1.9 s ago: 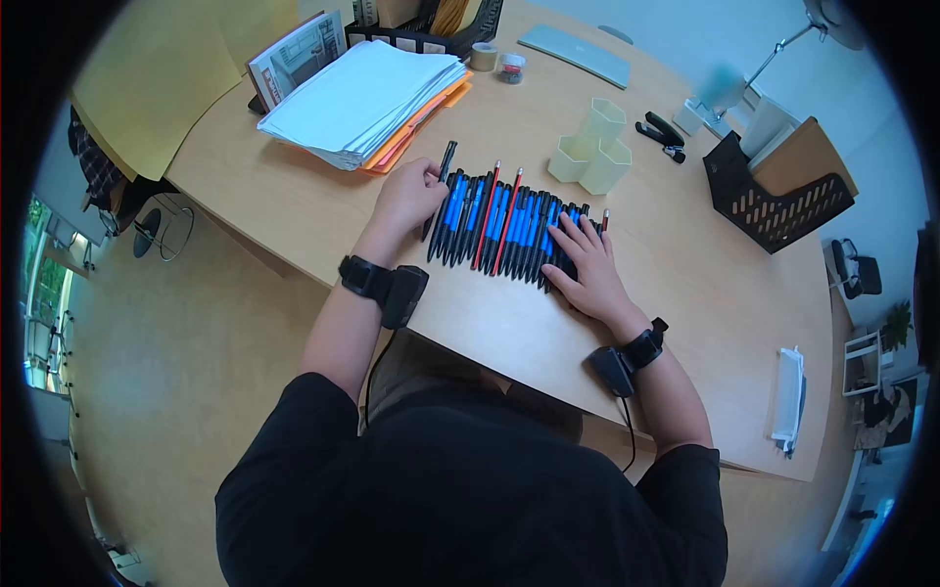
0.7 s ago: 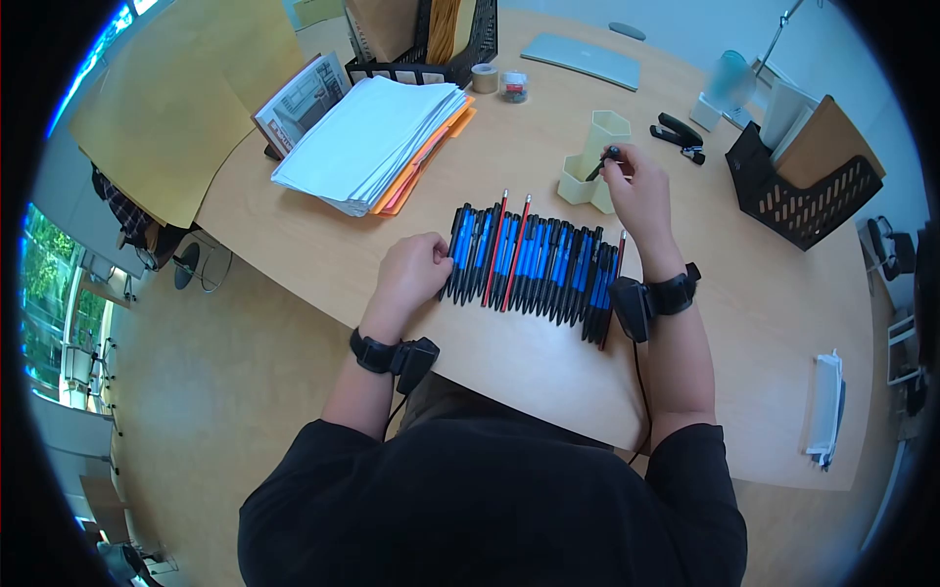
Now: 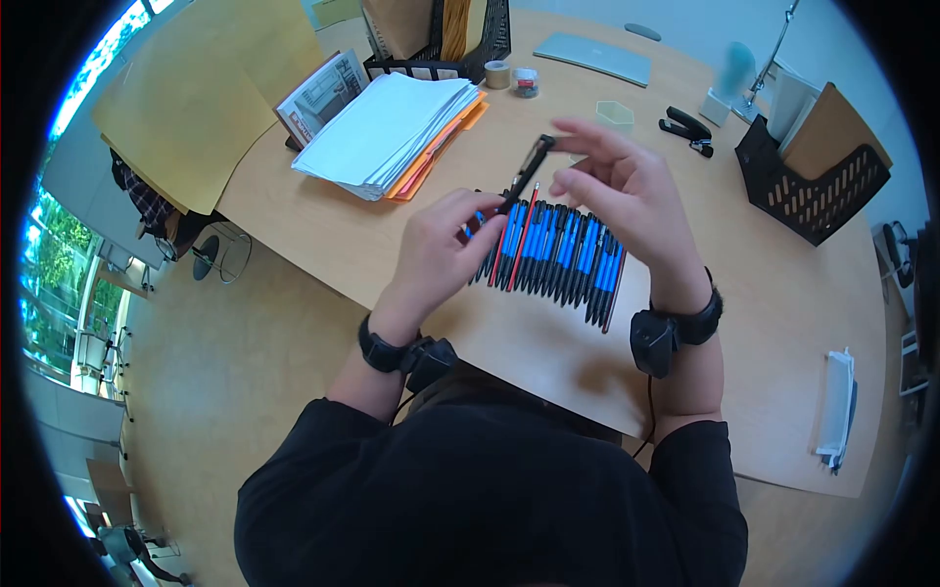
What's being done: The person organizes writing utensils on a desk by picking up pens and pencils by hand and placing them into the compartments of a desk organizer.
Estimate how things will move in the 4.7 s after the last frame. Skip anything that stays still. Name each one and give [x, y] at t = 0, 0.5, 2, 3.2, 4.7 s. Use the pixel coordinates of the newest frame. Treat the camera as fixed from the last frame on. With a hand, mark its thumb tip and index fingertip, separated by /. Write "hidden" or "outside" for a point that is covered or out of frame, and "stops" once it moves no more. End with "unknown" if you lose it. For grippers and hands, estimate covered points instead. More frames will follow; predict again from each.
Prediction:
black pen: [523, 176] [621, 129] [580, 156] stops
blue pen: [468, 235] [468, 235] [637, 140] hidden hidden
blue pen: [475, 238] [475, 238] [469, 231] [507, 182] hidden
blue pen: [480, 240] [480, 240] [480, 240] hidden [561, 197]
left hand: [498, 218]/[497, 203] [454, 235]/[452, 234] [459, 241]/[453, 239] [493, 216]/[487, 211] [512, 219]/[513, 211]
right hand: [571, 164]/[555, 133] [635, 126]/[629, 115] [642, 127]/[642, 116] [572, 146]/[568, 105] [593, 190]/[593, 183]

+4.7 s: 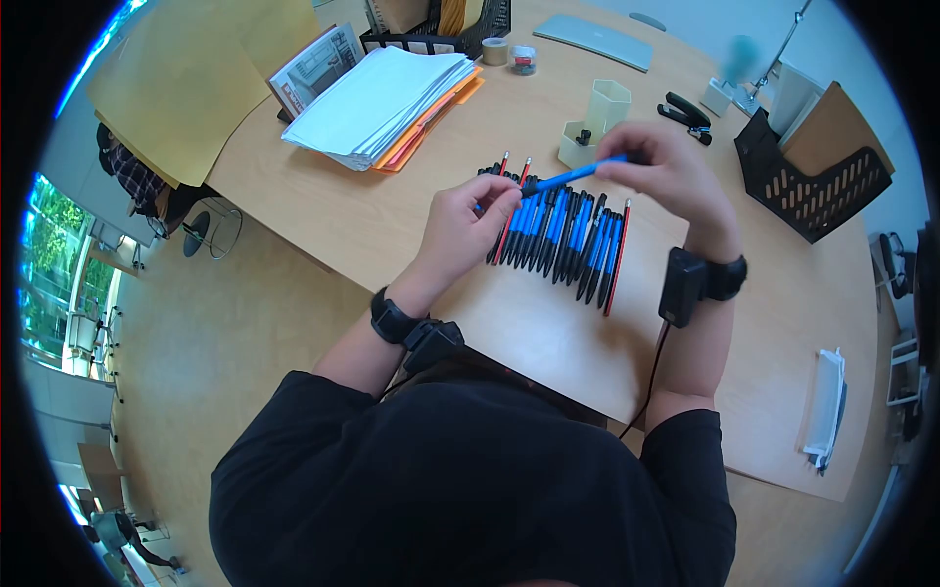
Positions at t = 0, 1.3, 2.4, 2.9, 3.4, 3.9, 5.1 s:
black pen: hidden [546, 144] [573, 120] stops
blue pen: hidden hidden [532, 167] [653, 117] hidden hidden hidden
black pen: hidden hidden hidden [482, 196] [520, 148] [616, 100] [600, 131]
red pencil: [502, 164] [502, 164] [502, 164] [502, 164] [502, 164] [496, 188] [629, 106]
left hand: [516, 198]/[516, 190] [510, 189]/[505, 176] [508, 207]/[516, 189] [472, 221]/[463, 216] [501, 199]/[497, 189] [491, 197]/[490, 193] [521, 207]/[518, 198]
right hand: [603, 173]/[603, 166] [552, 129]/[547, 120] [528, 163]/[511, 146] [663, 98]/[663, 82] [628, 119]/[633, 71] [619, 96]/[617, 79] [644, 87]/[621, 75]

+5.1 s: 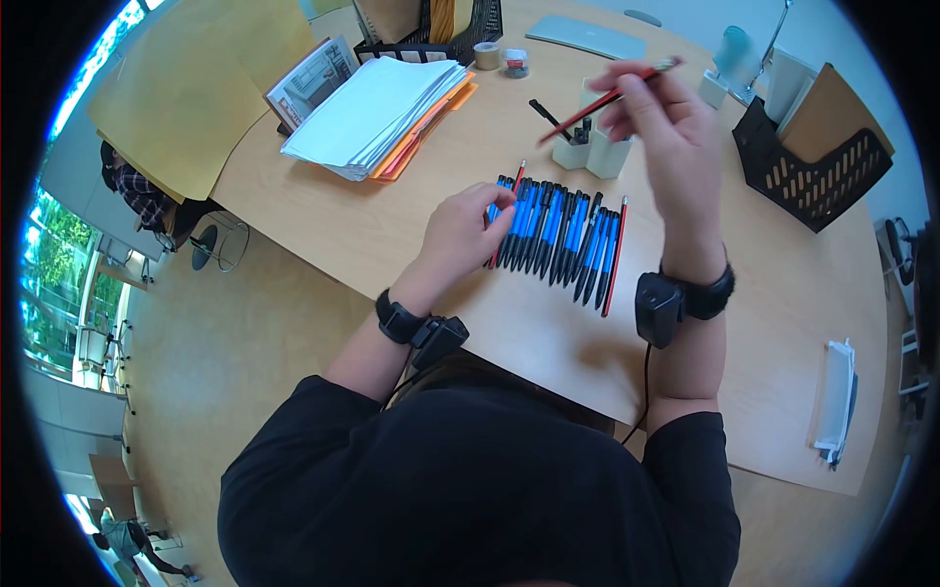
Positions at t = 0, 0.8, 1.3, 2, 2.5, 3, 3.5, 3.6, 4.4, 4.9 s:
red pencil: [608, 100] [629, 84] stops
red pencil: [510, 210] [512, 202] [518, 157] [642, 84] [583, 72] stops
blue pen: [496, 205] [496, 205] [488, 210] [482, 213] [524, 155] [655, 85] [626, 126] hidden hidden hidden
blue pen: [497, 222] [497, 222] [497, 222] [497, 222] [497, 222] [497, 222] [497, 196] [512, 168] [599, 117] [599, 117]
blue pen: hidden [512, 223] [512, 223] [512, 223] [512, 223] [512, 223] [512, 223] [512, 223] [510, 206] [558, 157]
left hand: [513, 209]/[510, 201] [502, 228]/[493, 226] [504, 210]/[493, 212] [477, 227]/[463, 230] [511, 191]/[507, 187] [501, 226]/[495, 227] [481, 226]/[473, 223] [499, 209]/[492, 205] [499, 226]/[491, 221] [536, 200]/[538, 185]
right hand: [622, 80]/[599, 70] [661, 81]/[662, 50] [590, 97]/[594, 79] [658, 78]/[653, 62] [605, 94]/[598, 63] [675, 73]/[671, 62] [646, 88]/[654, 67] [632, 86]/[639, 61] [640, 100]/[667, 67] [562, 139]/[551, 111]

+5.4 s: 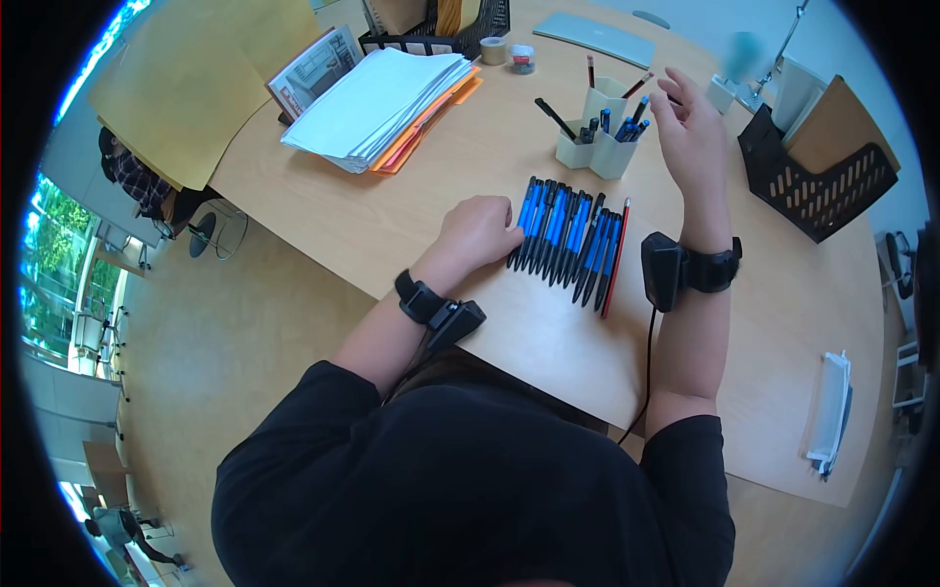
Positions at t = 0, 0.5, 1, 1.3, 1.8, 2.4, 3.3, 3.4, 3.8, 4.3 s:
blue pen: [521, 220] [546, 146] [687, 95] [612, 96] [612, 96] [612, 96] [612, 96] [612, 96] hidden hidden
blue pen: [527, 225] [527, 225] [528, 224] [520, 208] [585, 150] [645, 121] hidden hidden hidden hidden
blue pen: [535, 226] [535, 226] [535, 226] [535, 226] [534, 220] [534, 212] [679, 96] [659, 107] hidden hidden
black pen: hidden hidden [543, 227] [543, 227] [543, 227] [543, 227] [543, 226] [539, 226] [552, 180] [617, 97]
left hand: [515, 226]/[502, 226] [529, 192]/[525, 183] [528, 217]/[520, 218] [506, 235]/[495, 228] [569, 194]/[569, 172] [526, 232]/[517, 228] [548, 222]/[543, 208] [541, 226]/[537, 212] [541, 210]/[537, 198] [555, 184]/[555, 175]
right hand: [656, 92]/[667, 69] [612, 111]/[606, 85] [708, 81]/[704, 70] [673, 90]/[675, 72] [596, 139]/[579, 124] [660, 92]/[664, 76] [695, 80]/[695, 71] [670, 88]/[671, 78] [644, 102]/[647, 76] [643, 84]/[633, 68]

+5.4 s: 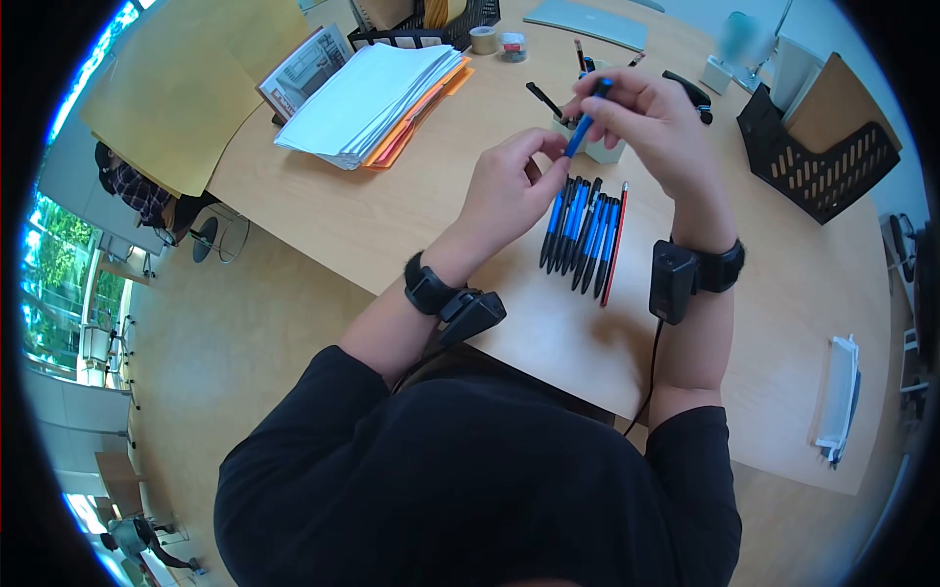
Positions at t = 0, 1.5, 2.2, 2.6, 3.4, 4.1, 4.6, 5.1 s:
blue pen: [552, 225] [680, 88] hidden hidden hidden hidden hidden hidden
black pen: [560, 227] [559, 225] [588, 125] [669, 87] hidden hidden hidden hidden
blue pen: [567, 225] [567, 225] [567, 225] [569, 224] [583, 151] [653, 87] [636, 132] [632, 105]
blue pen: [574, 227] [574, 227] [574, 227] [574, 227] [574, 227] [578, 222] [565, 203] [588, 172]
left hand: [567, 170]/[568, 158] [565, 212]/[561, 207] [577, 176]/[571, 166] [573, 206]/[572, 200] [578, 188]/[579, 184] [577, 237]/[573, 229] [560, 227]/[557, 211] [575, 202]/[575, 185]
right hand: [585, 104]/[575, 91] [695, 63]/[694, 53] [610, 110]/[594, 89] [681, 65]/[684, 43] [610, 114]/[603, 76] [679, 61]/[675, 51] [668, 87]/[661, 82] [650, 88]/[647, 77]

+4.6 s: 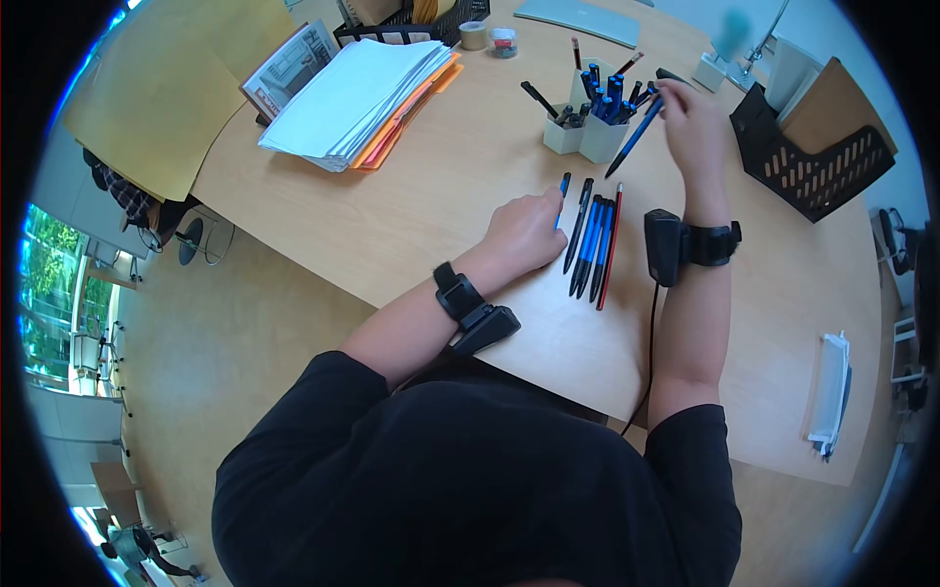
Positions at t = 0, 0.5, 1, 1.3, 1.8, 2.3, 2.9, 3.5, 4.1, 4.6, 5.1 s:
blue pen: [634, 135] [631, 108] hidden hidden hidden hidden hidden hidden hidden hidden hidden
blue pen: [560, 205] [585, 174] [601, 131] [624, 101] hidden hidden hidden hidden hidden hidden hidden
black pen: [577, 225] [577, 225] [577, 225] [581, 213] [587, 179] [621, 125] [572, 116] hidden hidden hidden hidden
blue pen: [585, 245] [585, 245] [585, 245] [585, 245] [585, 245] [585, 245] [582, 206] [548, 203] [649, 110] [611, 98] hidden
blue pen: [592, 249] [592, 249] [592, 249] [592, 249] [592, 249] [592, 249] [591, 209] [575, 234] [575, 234] [582, 209] [595, 148]
left hand: [554, 230]/[551, 213] [571, 205]/[571, 188] [569, 185]/[569, 156] [583, 233]/[583, 216] [565, 216]/[563, 199] [576, 191]/[574, 174] [583, 253]/[583, 232] [549, 201]/[555, 178] [575, 197]/[577, 172] [561, 231]/[551, 230] [579, 193]/[578, 178]
right hand: [667, 89]/[660, 83] [649, 89]/[646, 77] [612, 100]/[601, 88] [644, 76]/[642, 63] [621, 83]/[630, 52] [623, 94]/[614, 79] [626, 73]/[637, 48] [635, 80]/[639, 64] [698, 72]/[694, 61] [618, 88]/[617, 77] [604, 118]/[590, 100]

